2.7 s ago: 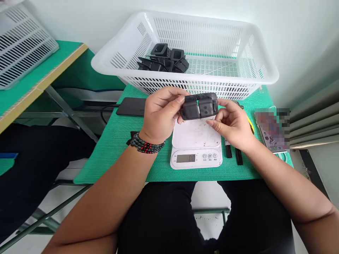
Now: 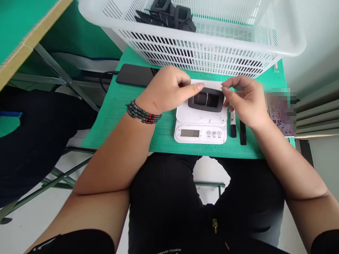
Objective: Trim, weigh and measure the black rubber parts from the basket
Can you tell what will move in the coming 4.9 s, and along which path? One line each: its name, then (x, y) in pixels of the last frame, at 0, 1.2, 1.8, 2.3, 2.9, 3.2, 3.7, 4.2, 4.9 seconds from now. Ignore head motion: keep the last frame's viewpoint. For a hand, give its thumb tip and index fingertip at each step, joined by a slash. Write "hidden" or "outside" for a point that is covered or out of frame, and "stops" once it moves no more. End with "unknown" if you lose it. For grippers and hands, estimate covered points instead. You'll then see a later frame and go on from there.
black rubber part: (206, 99) (207, 91) stops
left hand: (205, 86)/(177, 94) (185, 59)/(168, 76) (176, 62)/(184, 78) (180, 58)/(172, 78) (190, 60)/(172, 81) (197, 68)/(173, 84) (207, 90)/(205, 87) (208, 96)/(207, 87) (207, 97)/(203, 94)
right hand: (218, 88)/(223, 88) (243, 67)/(246, 75) (241, 78)/(240, 81) (240, 79)/(240, 81) (235, 73)/(238, 80) (239, 68)/(242, 78) (240, 68)/(243, 78) (241, 67)/(243, 78) (255, 76)/(254, 72)

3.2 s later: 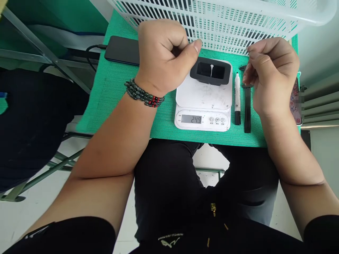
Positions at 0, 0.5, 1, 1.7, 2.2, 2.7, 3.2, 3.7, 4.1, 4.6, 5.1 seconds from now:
black rubber part: (211, 71) (211, 71) (211, 71) (211, 69) (209, 57) (169, 8) outside outside (167, 17) (179, 20) (202, 25)
yellow and black utility knife: hidden hidden hidden (257, 89) (257, 89) (257, 89) (257, 85) (257, 86) (258, 83) (263, 74) (253, 58)
left hand: (199, 40)/(171, 60) (211, 69)/(208, 66) (211, 77)/(210, 67) (209, 79)/(205, 75) (207, 51)/(206, 59) outside/(161, 22) outside/(146, 19) outside/(135, 25) outside/(154, 31) outside (195, 27)/(200, 44)
right hand: (252, 40)/(253, 54) (252, 40)/(255, 54) (254, 39)/(255, 55) (264, 56)/(264, 51) (249, 74)/(250, 72) (245, 78)/(249, 78) (255, 82)/(257, 76) (256, 84)/(258, 74) (253, 83)/(260, 73) (254, 76)/(265, 75) (240, 58)/(243, 73)

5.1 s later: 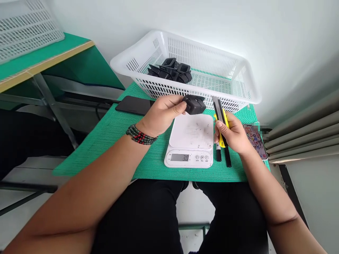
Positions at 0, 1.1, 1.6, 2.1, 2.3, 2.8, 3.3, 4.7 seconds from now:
black rubber part: (194, 104) (199, 112) (200, 112) (190, 116) (196, 114) (199, 114) (198, 116) (193, 114)
left hand: (190, 106)/(192, 110) (197, 114)/(203, 109) (198, 115)/(205, 109) (194, 114)/(187, 120) (198, 114)/(196, 114) (197, 118)/(198, 117) (197, 119)/(198, 119) (191, 113)/(191, 114)
right hand: (215, 121)/(219, 126) (212, 122)/(217, 129) (213, 121)/(218, 129) (212, 123)/(218, 131) (211, 124)/(217, 133) (211, 122)/(218, 131) (210, 125)/(217, 135) (216, 116)/(219, 127)

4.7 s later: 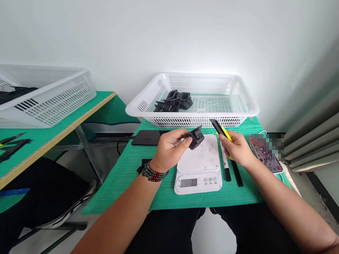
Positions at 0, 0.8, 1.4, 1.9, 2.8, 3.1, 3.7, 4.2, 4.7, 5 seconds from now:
black rubber part: (195, 138) (195, 129) (201, 137) (200, 135) (202, 139) (195, 129) (193, 137) (194, 132) (200, 136) (199, 135)
yellow and black utility knife: (224, 133) (220, 137) (212, 149) (217, 140) (221, 137) (216, 141) (215, 144) (216, 143) (221, 139) (222, 136)
left hand: (192, 138)/(194, 137) (198, 142)/(193, 117) (202, 147)/(192, 116) (204, 147)/(186, 113) (205, 150)/(191, 117) (196, 141)/(183, 116) (192, 144)/(185, 113) (194, 138)/(187, 115) (196, 142)/(195, 119) (196, 141)/(192, 118)
right hand: (217, 135)/(224, 143) (214, 142)/(221, 151) (207, 155)/(215, 161) (213, 144)/(223, 152) (214, 140)/(224, 149) (210, 145)/(220, 154) (205, 147)/(216, 155) (209, 148)/(219, 156) (213, 140)/(220, 150) (216, 137)/(221, 148)

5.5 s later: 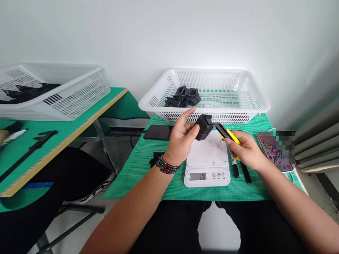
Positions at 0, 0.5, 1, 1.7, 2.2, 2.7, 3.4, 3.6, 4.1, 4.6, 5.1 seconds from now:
black rubber part: (203, 127) (209, 131) (202, 128) (201, 128) (199, 125) (198, 125) (199, 126) (199, 127) (201, 126) (206, 134) (195, 134)
yellow and black utility knife: (229, 135) (230, 134) (226, 137) (228, 133) (223, 140) (228, 133) (229, 133) (227, 138) (235, 128) (230, 133) (226, 137)
left hand: (198, 125)/(196, 109) (204, 129)/(205, 116) (196, 124)/(199, 119) (195, 124)/(198, 119) (194, 126)/(194, 115) (194, 126)/(194, 115) (194, 126)/(195, 115) (194, 127)/(196, 116) (194, 122)/(197, 118) (200, 128)/(202, 125) (195, 124)/(196, 124)
right hand: (223, 139)/(228, 146) (223, 138)/(228, 144) (221, 142)/(225, 146) (223, 138)/(227, 144) (220, 144)/(222, 148) (225, 139)/(226, 142) (225, 139)/(223, 141) (224, 142)/(223, 144) (230, 133)/(230, 137) (225, 137)/(227, 141) (223, 143)/(223, 146)

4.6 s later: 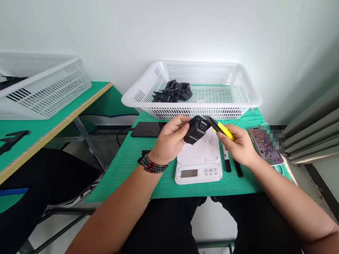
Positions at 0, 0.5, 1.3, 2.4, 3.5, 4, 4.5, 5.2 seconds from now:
black rubber part: (197, 130) (185, 130) (194, 120) (194, 124) (203, 133) (200, 131) stops
left hand: (189, 124)/(192, 121) (184, 120)/(186, 120) (190, 126)/(190, 110) (186, 127)/(184, 104) (201, 137)/(194, 110) (198, 136)/(193, 109) (196, 131)/(193, 110) (197, 130)/(186, 125)
right hand: (217, 133)/(219, 137) (214, 139)/(214, 142) (216, 133)/(218, 134) (215, 132)/(222, 138) (216, 132)/(223, 138) (211, 138)/(217, 142) (211, 132)/(222, 140) (210, 135)/(220, 142)

